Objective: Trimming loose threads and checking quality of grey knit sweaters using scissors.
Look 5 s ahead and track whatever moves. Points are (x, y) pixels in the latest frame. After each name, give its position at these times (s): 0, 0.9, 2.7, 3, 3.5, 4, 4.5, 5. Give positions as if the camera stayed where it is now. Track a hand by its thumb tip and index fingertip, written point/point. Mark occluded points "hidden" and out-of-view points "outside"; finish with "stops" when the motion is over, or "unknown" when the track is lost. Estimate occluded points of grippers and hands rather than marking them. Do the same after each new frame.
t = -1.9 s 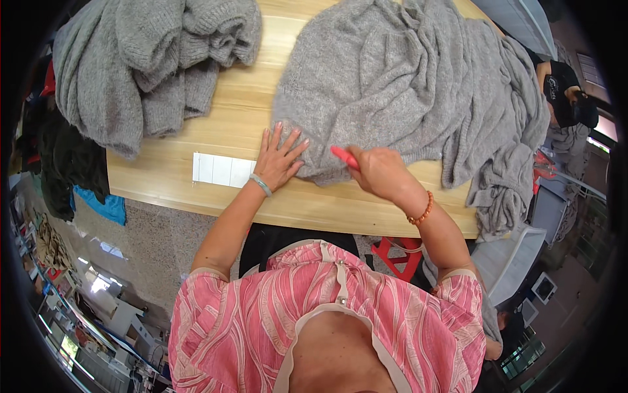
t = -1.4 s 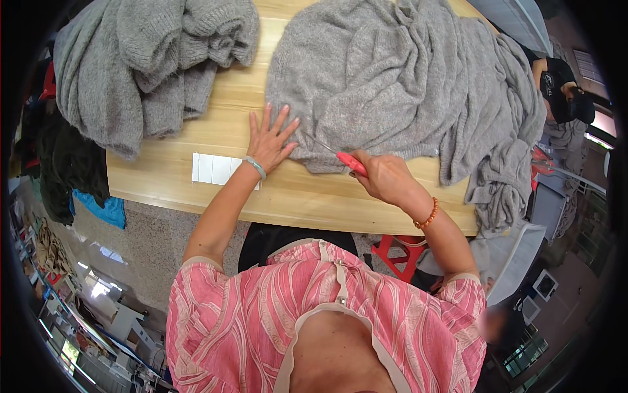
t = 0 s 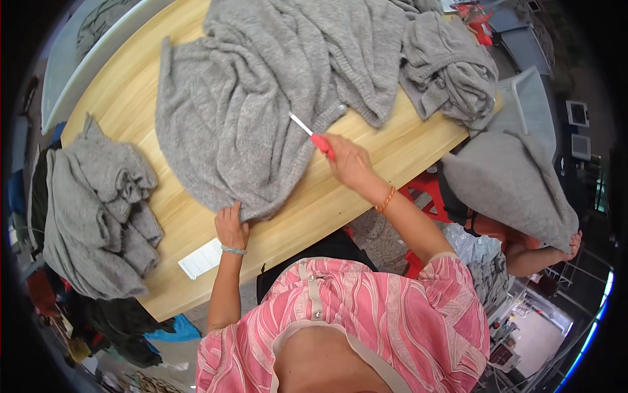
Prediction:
red air blow gun with metal nozzle: (322, 145) (515, 17) (173, 197) (263, 170) (410, 136) (456, 154) (375, 139) (315, 165)
grey knit sweater: (240, 113) (136, 155) (61, 292) (75, 231) (84, 231) stops
grey knit sweater: (358, 49) (358, 49) (358, 49) (358, 49) (358, 49) (361, 19) (278, 108) (240, 151)
left hand: (242, 223)/(237, 202) (95, 366)/(56, 329) unknown
right hand: (327, 152)/(326, 143) (452, 36)/outside (171, 213)/(170, 185) (245, 183)/(247, 155) (405, 144)/(412, 150) (450, 156)/(451, 153) (378, 145)/(377, 134) (318, 171)/(317, 160)

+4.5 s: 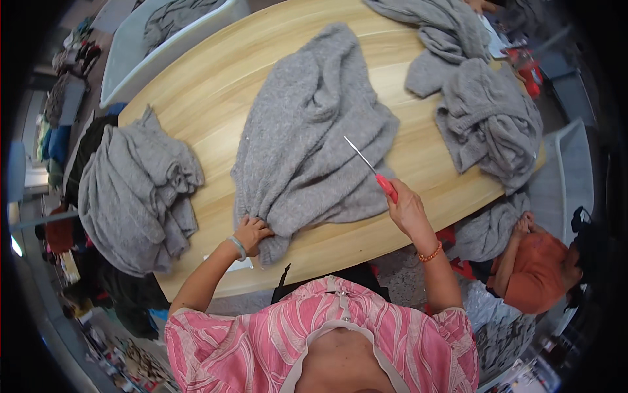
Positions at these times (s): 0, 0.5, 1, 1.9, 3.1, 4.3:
red air blow gun with metal nozzle: (387, 187) (328, 201) (310, 199) (246, 189) (227, 166) (233, 211)
grey knit sweater: (314, 142) (279, 173) (281, 174) (282, 175) (290, 164) hidden
left hand: (260, 246)/(271, 232) (247, 177)/(239, 161) (262, 169)/(246, 156) (251, 186)/(243, 167) (252, 142)/(247, 124) unknown
right hand: (389, 192)/(390, 182) (329, 207)/(331, 197) (313, 205)/(309, 193) (253, 193)/(255, 186) (235, 169)/(238, 162) (241, 214)/(244, 207)

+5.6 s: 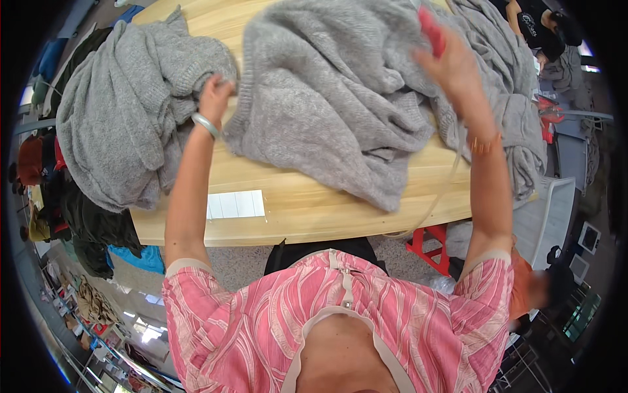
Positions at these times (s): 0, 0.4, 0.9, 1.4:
red air blow gun with metal nozzle: (431, 31) (357, 162) (530, 79) (400, 110)
grey knit sweater: (329, 98) (346, 92) (371, 59) (357, 61)
left hand: (234, 83)/(226, 76) (241, 132)/(228, 125) (188, 44)/(203, 29) (319, 81)/(311, 75)
right hand: (420, 59)/(429, 36) (362, 177)/(368, 156) (506, 93)/(507, 68) (396, 127)/(410, 106)

